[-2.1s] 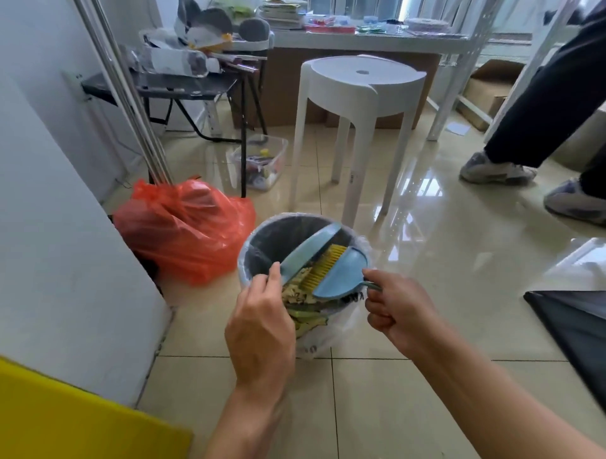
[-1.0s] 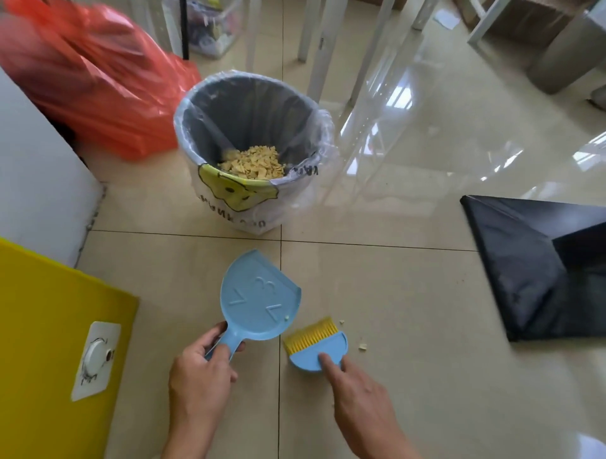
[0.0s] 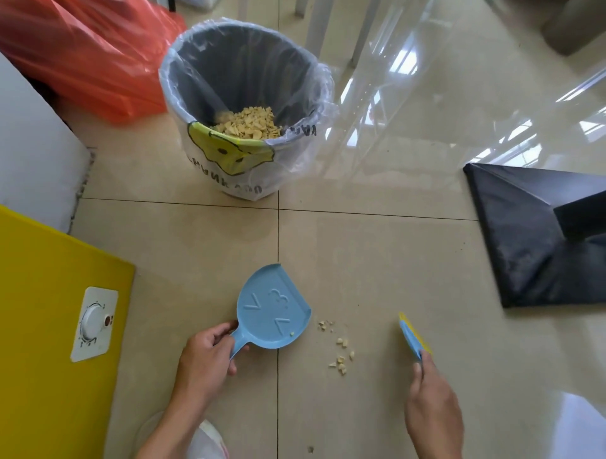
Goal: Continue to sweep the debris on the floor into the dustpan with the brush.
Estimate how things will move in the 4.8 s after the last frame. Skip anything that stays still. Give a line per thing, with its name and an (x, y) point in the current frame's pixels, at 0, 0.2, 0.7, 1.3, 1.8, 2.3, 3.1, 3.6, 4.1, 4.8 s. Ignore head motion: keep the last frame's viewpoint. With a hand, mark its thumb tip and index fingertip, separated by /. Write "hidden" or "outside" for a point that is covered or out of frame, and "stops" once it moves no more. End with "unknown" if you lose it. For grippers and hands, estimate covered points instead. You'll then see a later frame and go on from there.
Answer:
small blue dustpan: (270, 309) (269, 320) (258, 319) (257, 321) (248, 319) (256, 327) (302, 321) (294, 328) (288, 328) (282, 327)
blue hand brush with yellow bristles: (413, 338) (369, 321) (388, 391) (344, 331) (315, 334) (398, 286) (356, 305) (316, 320) (308, 308) (276, 322)
bunch of pale yellow crumbs: (338, 351) (338, 351) (338, 351) (325, 326) (354, 304) (354, 304) (327, 325) (293, 344) (286, 345) (278, 351)
left hand: (228, 340)/(242, 322) (225, 344)/(242, 328) (211, 333)/(234, 325) (209, 334)/(229, 324) (198, 331)/(220, 323) (206, 340)/(224, 330) (266, 327)/(280, 330) (263, 333)/(279, 331) (258, 335)/(274, 333) (252, 340)/(268, 340)
right hand: (417, 364)/(422, 347) (366, 338)/(367, 331) (394, 387)/(400, 409) (360, 319)/(354, 311) (332, 327)/(329, 331) (417, 284)/(412, 290) (369, 304)/(376, 323) (333, 320)/(347, 339) (318, 321)/(326, 341) (289, 323)/(295, 340)

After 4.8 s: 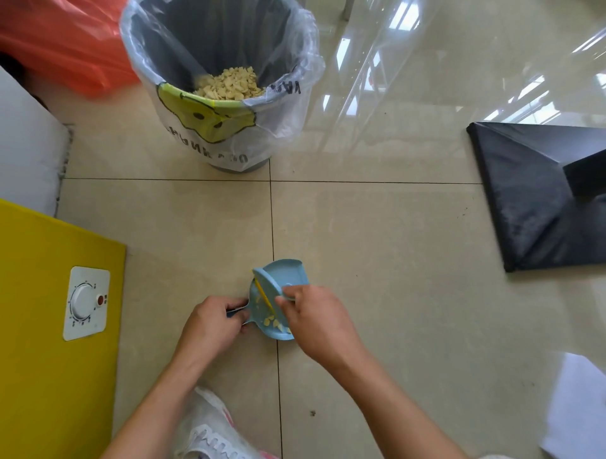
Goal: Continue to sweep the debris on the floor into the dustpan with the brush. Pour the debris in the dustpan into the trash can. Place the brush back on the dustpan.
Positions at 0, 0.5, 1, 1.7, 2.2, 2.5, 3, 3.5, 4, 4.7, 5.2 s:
small blue dustpan: (277, 299) (261, 300) (257, 305) (238, 301) (234, 304) (242, 293) (204, 41) (214, 14) (200, 3) (208, 48) (199, 49)
blue hand brush with yellow bristles: (269, 293) (339, 267) (337, 260) (320, 259) (302, 258) (258, 282) outside (267, 44) outside (225, 37) (214, 46)
bunch of pale yellow crumbs: (274, 322) (250, 320) (244, 324) (227, 320) (221, 323) (237, 312) (206, 91) hidden hidden hidden hidden
left hand: (248, 313)/(263, 312) (225, 305)/(240, 307) (219, 313)/(235, 310) (202, 309)/(211, 303) (196, 307)/(207, 301) (209, 304)/(218, 295) (146, 85)/(154, 64) (142, 43)/outside (166, 47)/(156, 7) (155, 83)/(156, 57) (141, 86)/(143, 53)
right hand: (282, 294)/(289, 310) (347, 282)/(348, 285) (345, 269)/(350, 282) (333, 275)/(330, 277) (316, 274)/(313, 280) (274, 276)/(290, 296) outside (298, 34)/(288, 49) outside (258, 24)/(255, 37) (248, 31)/(252, 41)

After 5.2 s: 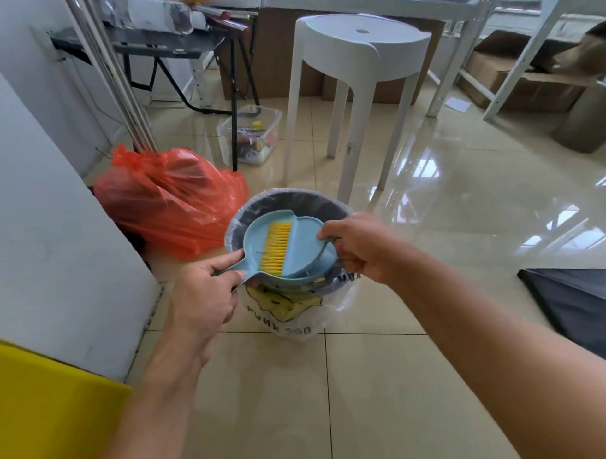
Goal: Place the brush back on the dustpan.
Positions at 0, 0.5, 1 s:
small blue dustpan: (281, 248) (263, 247) (270, 378)
blue hand brush with yellow bristles: (294, 247) (340, 218) (305, 393)
left hand: (236, 278)/(241, 253) (222, 269)/(226, 237) outside/(249, 416)
right hand: (319, 237)/(321, 242) (364, 204)/(361, 209) (342, 406)/(366, 444)

